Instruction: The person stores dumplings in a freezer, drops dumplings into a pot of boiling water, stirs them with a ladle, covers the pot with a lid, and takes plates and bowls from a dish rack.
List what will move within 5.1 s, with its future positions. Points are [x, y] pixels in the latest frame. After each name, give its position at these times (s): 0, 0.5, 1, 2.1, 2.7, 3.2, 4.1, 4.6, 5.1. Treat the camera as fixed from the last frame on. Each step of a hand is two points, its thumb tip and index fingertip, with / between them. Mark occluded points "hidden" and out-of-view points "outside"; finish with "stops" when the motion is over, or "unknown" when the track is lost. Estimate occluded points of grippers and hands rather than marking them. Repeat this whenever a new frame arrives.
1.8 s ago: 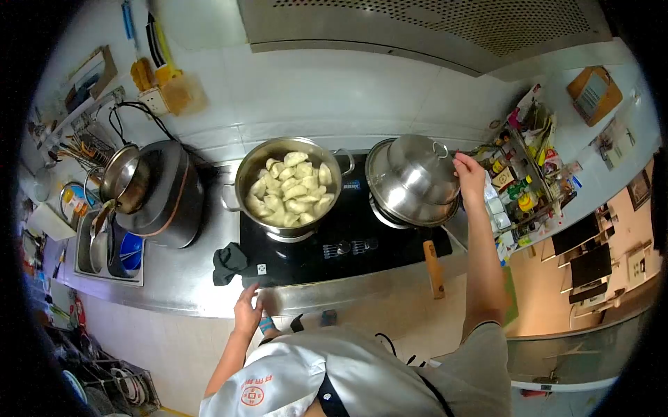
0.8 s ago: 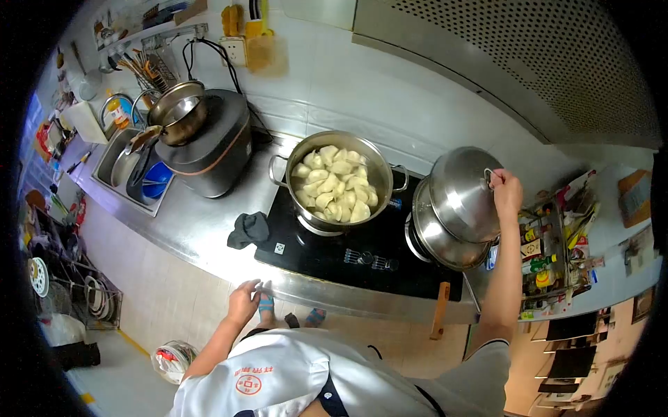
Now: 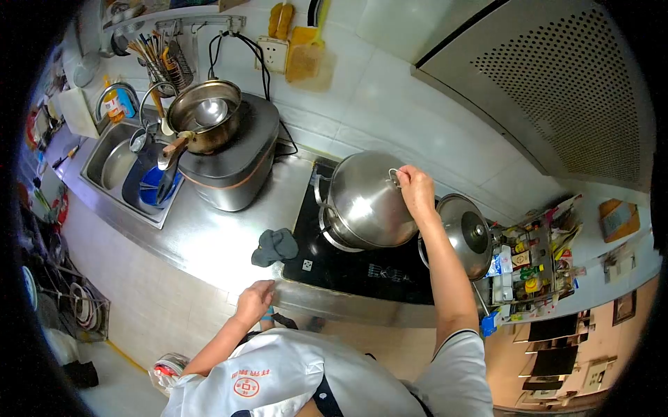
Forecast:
dark gray cloth: [274, 247] [274, 247] [274, 247] [274, 247] [284, 248] [255, 254] [173, 277] hidden hidden
left hand: [271, 295]/[272, 284] [265, 298]/[267, 288] [262, 305]/[263, 294] [260, 303]/[262, 294] [273, 261]/[271, 245] [245, 269]/[238, 257] [123, 344]/[124, 342] [71, 290]/[71, 288] [46, 246]/[46, 243]
right hand: [399, 172]/[402, 172] [400, 173]/[403, 173] [402, 173]/[405, 173] [394, 223]/[401, 210] [364, 332]/[365, 325] [356, 327]/[354, 322] [126, 333]/[125, 331] [75, 263]/[76, 262] [51, 232]/[52, 233]

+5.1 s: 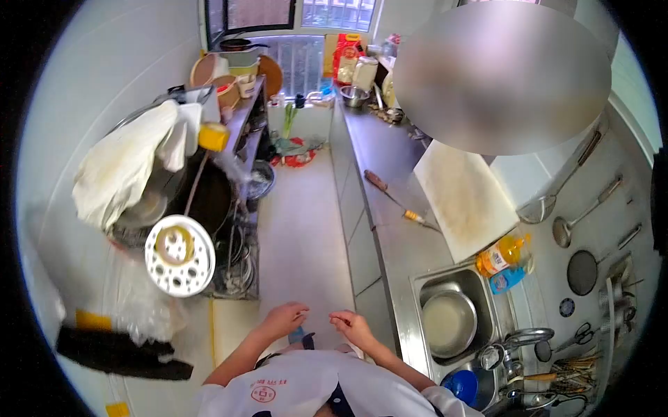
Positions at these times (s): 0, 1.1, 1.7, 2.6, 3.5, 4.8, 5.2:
cream plate with red motifs and characters: hidden [488, 100] [488, 100] [499, 95] [397, 78] [378, 97] [390, 104]
white plate with pink flowers: hidden [485, 101] [485, 101] [485, 101] [485, 101] [494, 99] [446, 73]
left hand: [304, 318]/[306, 310] [330, 139]/[333, 139] [341, 121]/[344, 122] [357, 110]/[360, 112] [387, 52]/[399, 62] [367, 77]/[376, 82] [377, 81]/[385, 87]
right hand: [334, 321]/[331, 317] [425, 92]/[426, 92] [464, 74]/[464, 73] [486, 70]/[486, 72] [396, 75]/[397, 67] [485, 77]/[486, 81] [426, 63]/[428, 59]

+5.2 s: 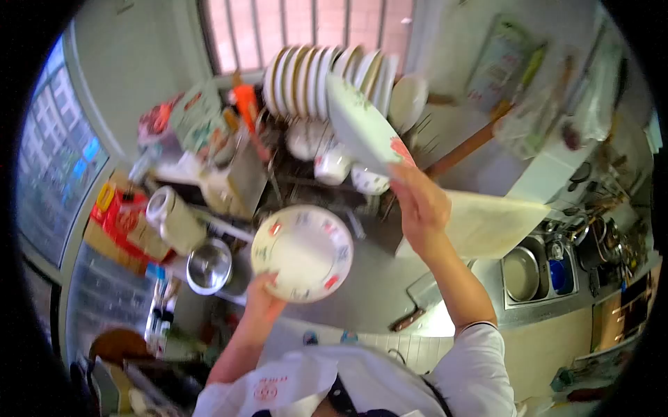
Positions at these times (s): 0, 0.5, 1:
white plate with pink flowers: [367, 127] [307, 252] [277, 264]
left hand: [273, 273]/[283, 257] [259, 256]/[281, 240] [234, 273]/[256, 256]
right hand: [399, 183]/[394, 167] [332, 299]/[319, 287] [399, 111]/[403, 103]

